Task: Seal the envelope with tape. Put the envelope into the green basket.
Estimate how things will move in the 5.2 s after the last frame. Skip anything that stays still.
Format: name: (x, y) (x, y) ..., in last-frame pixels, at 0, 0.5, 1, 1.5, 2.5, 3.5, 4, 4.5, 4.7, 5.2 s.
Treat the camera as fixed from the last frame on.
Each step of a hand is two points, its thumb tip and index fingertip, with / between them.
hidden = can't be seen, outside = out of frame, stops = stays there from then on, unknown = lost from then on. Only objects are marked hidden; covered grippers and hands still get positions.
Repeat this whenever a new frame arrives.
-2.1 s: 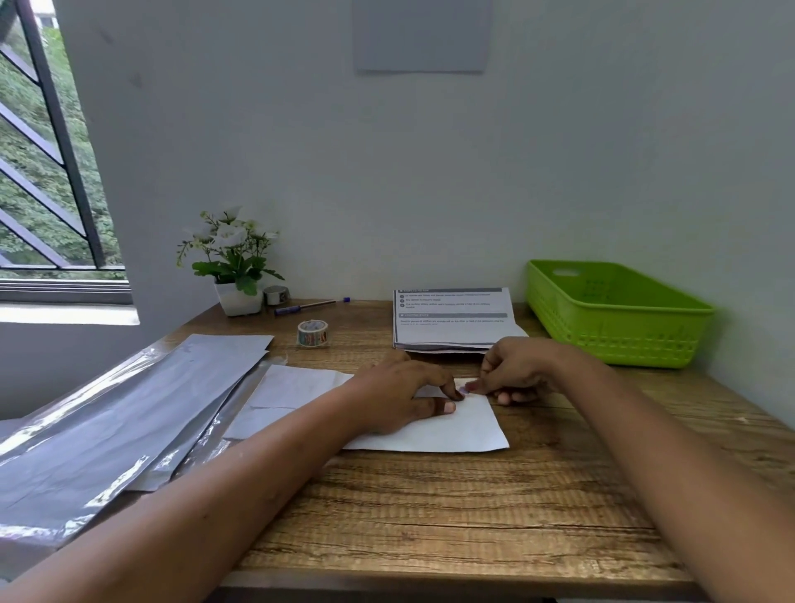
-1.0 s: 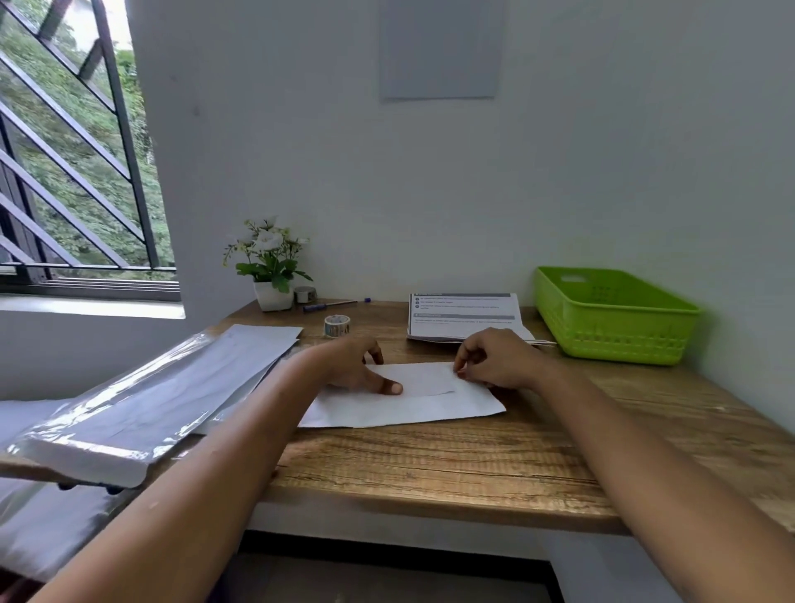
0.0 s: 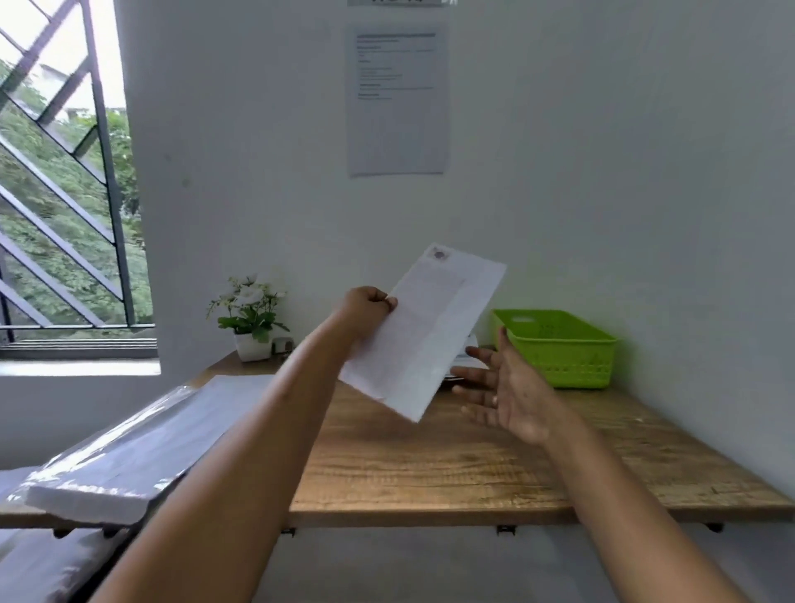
white envelope with tape sticker: (422, 329) (512, 303) (552, 338) (546, 335) (565, 333) stops
printed paper sheet: (470, 357) (470, 357) (470, 357) (470, 357) (410, 348) (411, 344) (417, 319) (386, 325) (383, 329) (385, 348)
left hand: (398, 298)/(398, 311) (489, 300)/(490, 298) (534, 340)/(539, 335) (494, 340)/(496, 332) (400, 382)/(384, 355) (402, 386)/(383, 361) (408, 359)/(384, 344) (366, 318)/(341, 280) (364, 325)/(353, 296) (366, 331)/(366, 330)
right hand: (492, 324)/(457, 348) (537, 326)/(541, 302) (577, 339)/(575, 339) (568, 332)/(561, 315) (449, 356)/(475, 344) (477, 346)/(466, 322) (484, 317)/(475, 277) (464, 310)/(453, 280) (450, 313)/(445, 299) (436, 329)/(435, 328)

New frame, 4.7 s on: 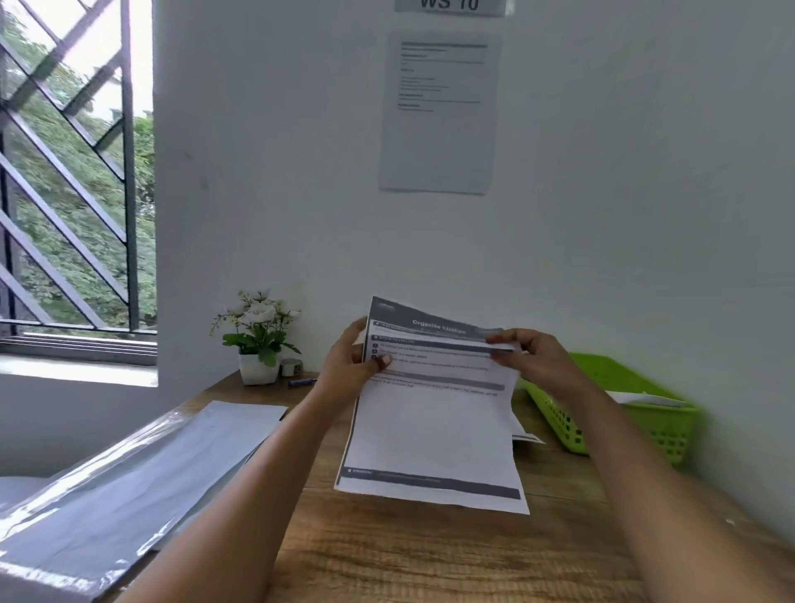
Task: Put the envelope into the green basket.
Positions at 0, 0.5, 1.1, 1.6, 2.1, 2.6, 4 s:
printed paper sheet: (435, 408) (434, 437) (427, 449) (425, 451) (437, 444) (425, 418) (428, 380)
left hand: (388, 363)/(378, 326) (390, 369)/(389, 367) (414, 377)/(418, 381) (415, 382)/(414, 385) (371, 377)/(369, 379) (363, 388)/(371, 367) (357, 381)/(367, 374)
right hand: (491, 357)/(486, 340) (472, 374)/(471, 373) (449, 375)/(446, 380) (462, 389)/(458, 372) (481, 380)/(473, 380) (489, 356)/(482, 351) (488, 394)/(479, 372)

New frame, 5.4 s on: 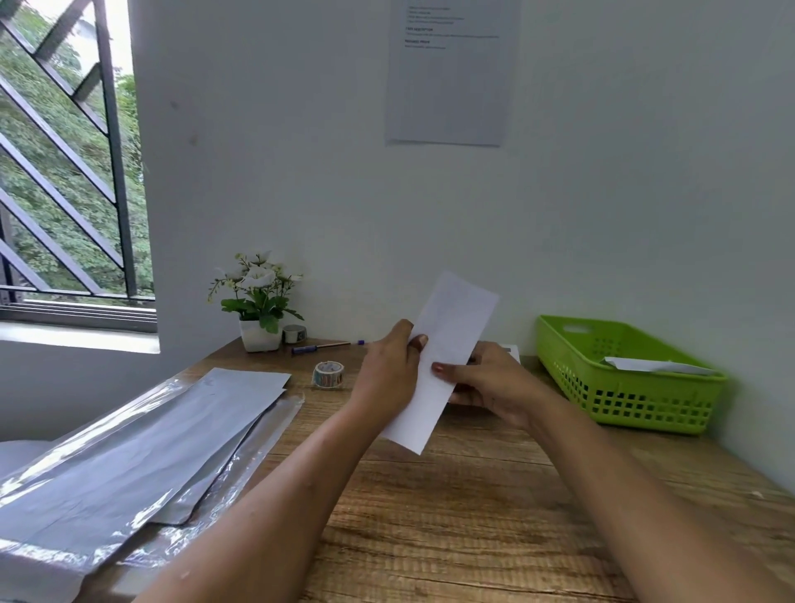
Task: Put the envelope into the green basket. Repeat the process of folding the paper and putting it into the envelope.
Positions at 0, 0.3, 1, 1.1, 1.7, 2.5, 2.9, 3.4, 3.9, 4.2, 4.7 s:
printed paper sheet: (441, 361) (453, 373) (400, 354) (391, 352) (465, 379) (525, 475) (504, 464) stops
plain white envelope: (161, 448) (161, 448) (161, 448) (161, 448) (161, 448) (161, 448) (163, 453) (172, 441) (214, 351) (285, 288) (367, 326)
left hand: (420, 333)/(417, 344) (437, 346)/(436, 352) (376, 328)/(376, 337) (363, 326)/(363, 335) (444, 348)/(439, 344) (390, 396)/(393, 392) (181, 423)/(148, 428) (128, 425)/(119, 413) (148, 320)/(142, 323) (236, 298)/(225, 283) (385, 327)/(394, 295)
right hand: (431, 364)/(429, 356) (492, 328)/(486, 346) (416, 378)/(419, 399) (411, 390)/(411, 414) (463, 332)/(456, 328) (425, 457)/(422, 429) (210, 443)/(217, 434) (191, 443)/(206, 426) (230, 369)/(279, 336) (333, 334)/(339, 306) (430, 318)/(423, 313)

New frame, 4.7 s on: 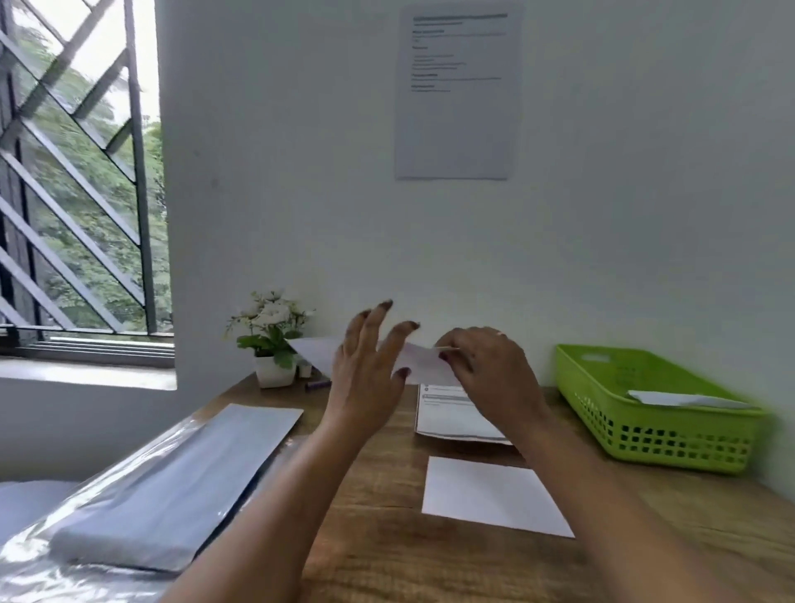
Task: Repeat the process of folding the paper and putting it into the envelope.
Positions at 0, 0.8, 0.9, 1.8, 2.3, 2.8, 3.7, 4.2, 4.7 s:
printed paper sheet: (503, 496) (503, 496) (503, 496) (520, 507) (511, 465) (488, 445) (456, 445) (451, 441) (437, 421)
plain white envelope: (379, 361) (406, 407) (395, 403) (399, 411) (393, 401) (403, 406) (406, 406) (408, 405) (417, 412)
left hand: (397, 361)/(406, 329) (382, 402)/(401, 395) (407, 402)/(410, 398) (399, 410)/(401, 406) (394, 412)/(398, 409) (406, 415)/(412, 408) (404, 399)/(406, 400) (405, 396)/(408, 398) (418, 403)/(422, 400)
right hand: (443, 352)/(436, 347) (440, 419)/(426, 420) (437, 418)/(412, 402) (497, 519)/(496, 481) (484, 437)/(469, 425) (476, 427)/(476, 430) (496, 471)/(483, 443) (514, 471)/(475, 438) (451, 419)/(467, 407)

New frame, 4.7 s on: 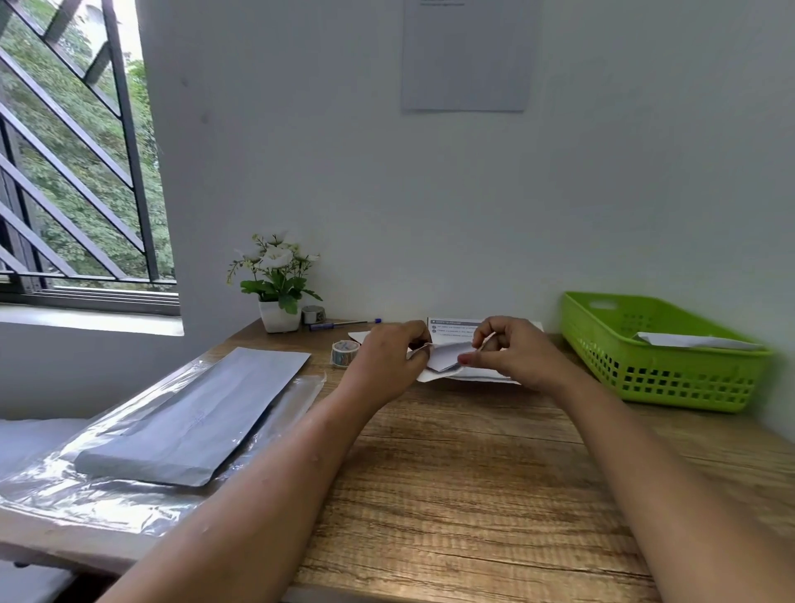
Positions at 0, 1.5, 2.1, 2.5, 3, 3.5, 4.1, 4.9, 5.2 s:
plain white envelope: (425, 354) (422, 368) (415, 367) (414, 367) (413, 366) (414, 364) (418, 361) (441, 343) (435, 340)
left hand: (425, 346)/(429, 344) (421, 351)/(416, 380) (416, 401)/(413, 396) (398, 396)/(414, 395) (392, 395)/(430, 395) (432, 408)/(431, 393) (436, 395)/(439, 394) (421, 340)/(429, 336) (422, 333)/(433, 330)
right hand: (458, 361)/(474, 350) (448, 423)/(440, 397) (435, 402)/(440, 398) (452, 396)/(443, 393) (440, 395)/(437, 391) (455, 388)/(442, 390) (457, 403)/(456, 399) (457, 338)/(454, 338) (439, 340)/(442, 337)

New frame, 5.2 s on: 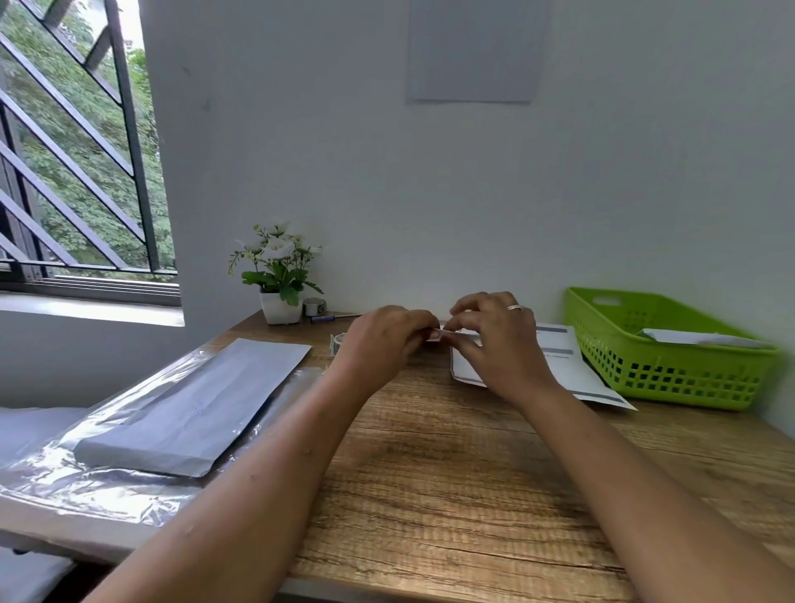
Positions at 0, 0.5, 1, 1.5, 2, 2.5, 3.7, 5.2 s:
plain white envelope: (437, 333) (436, 329) (439, 338) (428, 327) (450, 307) (474, 295) (463, 359) (430, 432)
left hand: (425, 326)/(436, 323) (411, 313)/(411, 319) (435, 327)/(437, 330) (408, 311)/(406, 318) (446, 320)/(420, 287) (392, 299)/(360, 266) (369, 291)/(362, 290) (341, 391)/(356, 387)
right hand: (442, 333)/(444, 331) (463, 321)/(470, 328) (447, 328)/(443, 330) (457, 314)/(454, 320) (487, 289)/(477, 289) (571, 277)/(560, 273) (498, 347)/(492, 359) (521, 402)/(490, 384)

